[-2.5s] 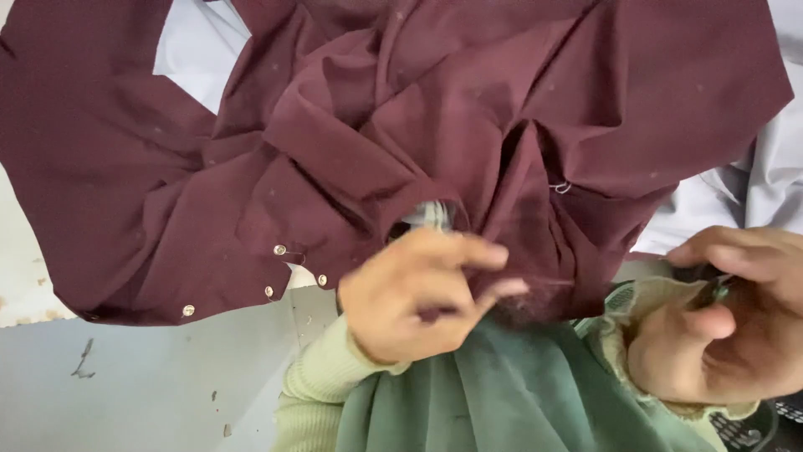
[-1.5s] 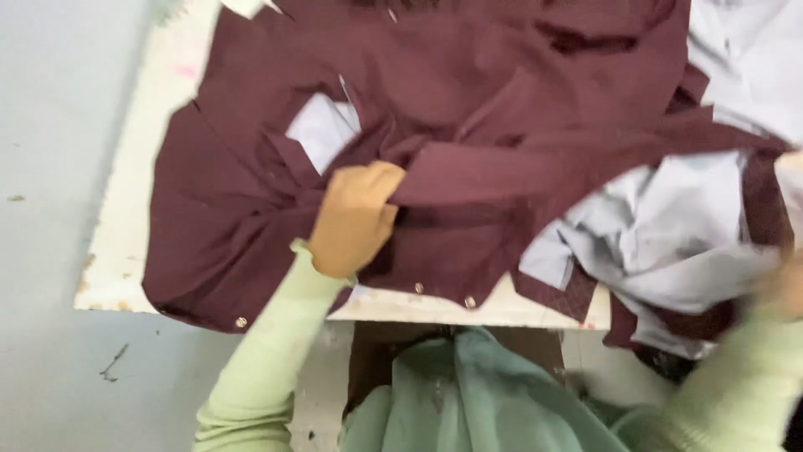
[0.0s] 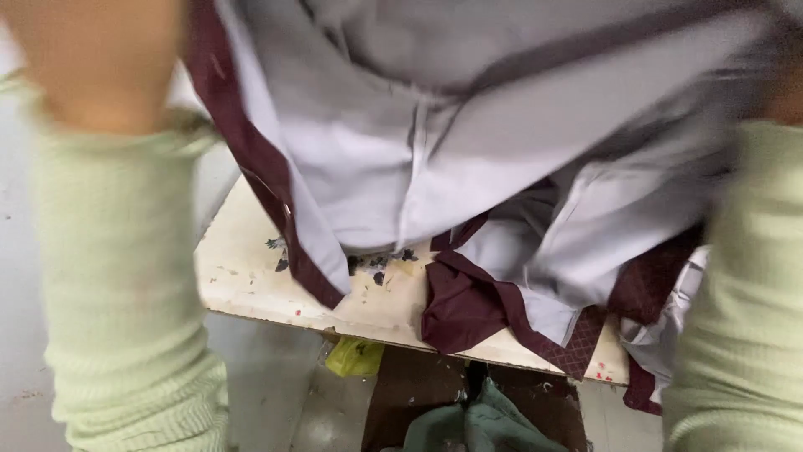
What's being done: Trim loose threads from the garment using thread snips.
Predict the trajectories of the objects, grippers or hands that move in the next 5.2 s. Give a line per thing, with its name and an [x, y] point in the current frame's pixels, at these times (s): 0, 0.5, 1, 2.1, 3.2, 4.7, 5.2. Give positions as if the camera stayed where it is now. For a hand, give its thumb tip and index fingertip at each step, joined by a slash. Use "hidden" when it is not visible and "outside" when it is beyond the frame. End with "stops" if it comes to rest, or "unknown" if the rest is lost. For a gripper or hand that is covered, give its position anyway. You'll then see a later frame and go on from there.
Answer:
maroon and light gray shirt: [477, 138] [504, 232] [528, 242] [509, 224] [504, 228] [516, 229] [516, 227]
green thread snips: hidden hidden [536, 266] [547, 279] [550, 335] [543, 333] [569, 290]
left hand: [350, 9]/outside [384, 117]/[389, 105] [481, 253]/[485, 253] [485, 290]/[468, 287] [488, 296]/[465, 286] [477, 297]/[443, 289] [486, 287]/[450, 269]

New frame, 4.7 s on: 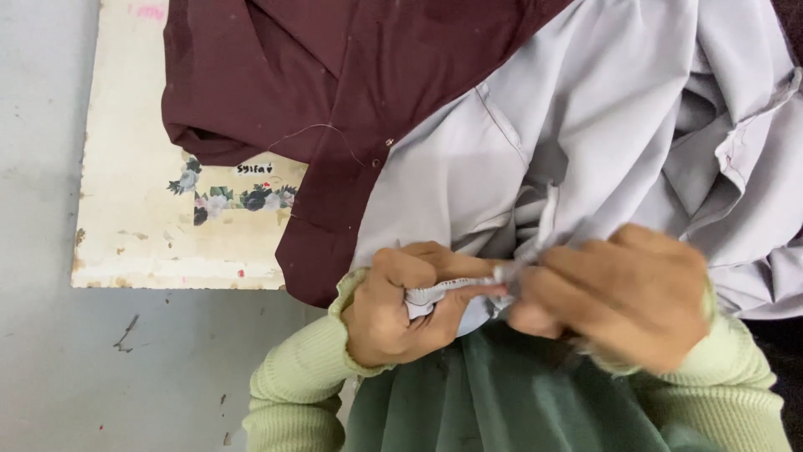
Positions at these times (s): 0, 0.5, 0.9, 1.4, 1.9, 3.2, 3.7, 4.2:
maroon and light gray shirt: [527, 163] [530, 167] [530, 165] [531, 162] [506, 157] [482, 135] [484, 139] [474, 147]
green thread snips: [577, 352] [617, 267] [611, 337] [675, 324] [642, 326] [582, 266] [520, 288] [552, 273]
left hand: [469, 283]/[415, 289] [482, 277]/[422, 262] [465, 271]/[426, 259] [493, 282]/[412, 263] [413, 333]/[415, 361] [422, 267]/[421, 297] [454, 248]/[466, 263] [427, 262]/[438, 288]
right hand: [515, 296]/[537, 274] [551, 296]/[560, 268] [525, 281]/[551, 266] [628, 294]/[628, 280] [549, 295]/[555, 265] [515, 263]/[514, 232] [502, 249]/[510, 246] [496, 266]/[491, 243]

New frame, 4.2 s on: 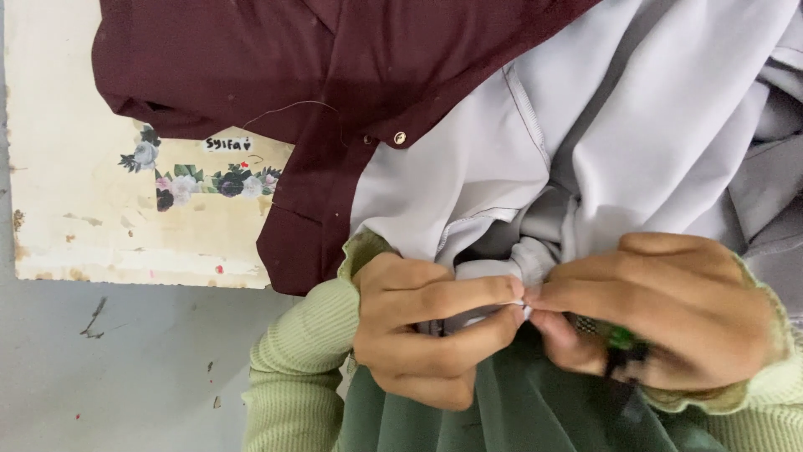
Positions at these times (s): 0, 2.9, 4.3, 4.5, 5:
maroon and light gray shirt: [527, 163] [702, 79] [765, 54] [791, 15] outside
green thread snips: [621, 349] outside outside outside outside
right hand: [539, 319]/[539, 296] outside outside outside outside

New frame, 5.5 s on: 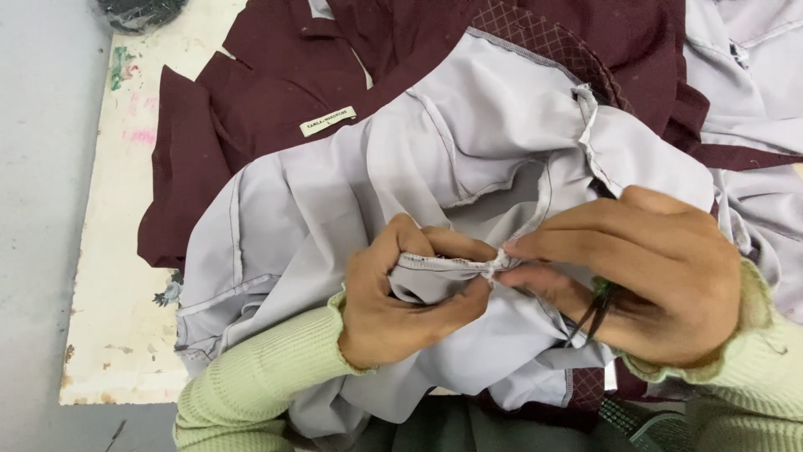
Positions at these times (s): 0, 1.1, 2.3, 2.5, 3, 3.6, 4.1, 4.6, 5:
maroon and light gray shirt: [439, 201] [426, 205] [428, 203] [427, 201] [432, 202] [433, 199] [427, 210] [420, 211] [419, 213]
green thread snips: [602, 295] [632, 241] [587, 332] [678, 330] [614, 245] [696, 284] [580, 355] [608, 387] [657, 389]
left hand: [487, 287]/[427, 271] [471, 278]/[406, 242] [485, 298]/[418, 295] [477, 301]/[417, 280] [469, 292]/[406, 261] [461, 271]/[410, 241] [401, 340]/[383, 380] [401, 348]/[392, 374] [400, 349]/[389, 379]
right hand: [523, 281]/[520, 260] [646, 290]/[582, 202] [516, 292]/[521, 267] [568, 296]/[575, 284] [586, 226]/[566, 228] [581, 228]/[611, 277] [549, 292]/[552, 292] [521, 323]/[509, 309] [576, 337]/[574, 351]

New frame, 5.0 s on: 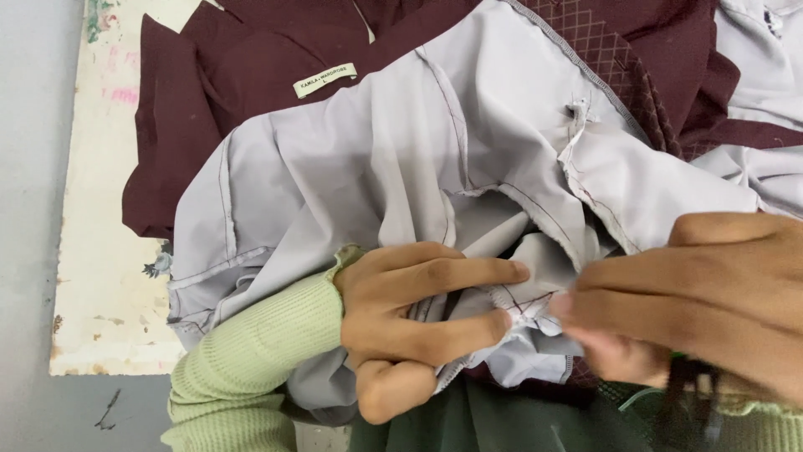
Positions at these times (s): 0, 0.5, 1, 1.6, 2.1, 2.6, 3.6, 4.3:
maroon and light gray shirt: [439, 188] [445, 187] [436, 188] [442, 183] [448, 184] [445, 184] [441, 207] [425, 236]
green thread snips: [690, 383] [643, 322] [606, 267] [681, 303] [648, 362] [623, 304] hidden [600, 282]
left hand: [417, 339]/[404, 371] [429, 361]/[420, 390] [419, 357]/[419, 384] [504, 299]/[516, 306] [484, 328]/[493, 329] [483, 331]/[493, 324] [405, 356]/[406, 341] [404, 348]/[400, 333]
right hand: [600, 325]/[599, 340] [556, 311]/[548, 302] [581, 294]/[565, 259] [600, 308]/[560, 292] [556, 305]/[536, 286] [535, 313]/[529, 300] [576, 329]/[544, 291] [551, 279]/[564, 230]

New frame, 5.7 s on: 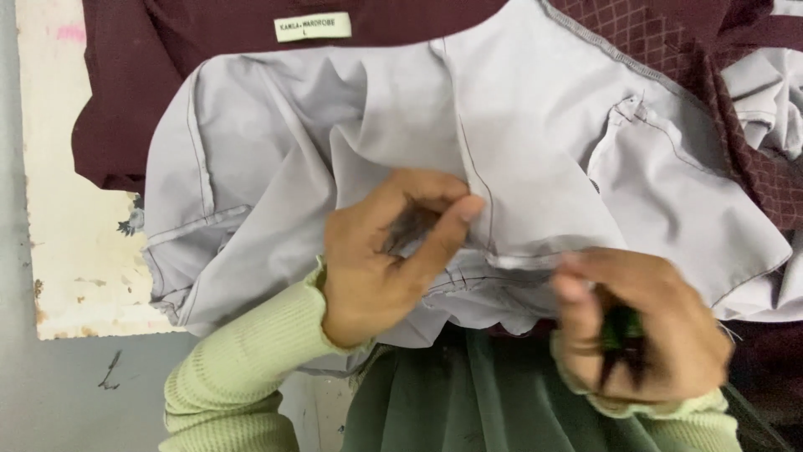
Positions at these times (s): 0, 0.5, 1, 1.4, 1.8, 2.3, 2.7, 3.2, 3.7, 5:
maroon and light gray shirt: [439, 169] [413, 176] [421, 177] [449, 190] [452, 186] [439, 195] [428, 194] [431, 198] [444, 198] [485, 186]
green thread snips: [621, 336] [593, 368] [638, 320] [652, 355] [641, 318] [742, 397] [529, 283] [579, 287] [591, 290] [557, 286]
left hand: [472, 216]/[471, 201] [467, 244]/[460, 224] [456, 256]/[474, 204] [517, 287]/[545, 291] [502, 304]/[514, 290] [406, 303]/[415, 253] [435, 149]/[424, 150] [467, 191]/[460, 199] [477, 194]/[464, 209] [501, 301]/[532, 289]
right hand: [573, 274]/[580, 262] [535, 319]/[546, 297] [591, 314]/[576, 303] [591, 348]/[570, 323] [616, 312]/[630, 291] [655, 370]/[721, 339] [490, 256]/[492, 240] [529, 253]/[544, 233] [540, 246]/[539, 250] [485, 288]/[528, 229]

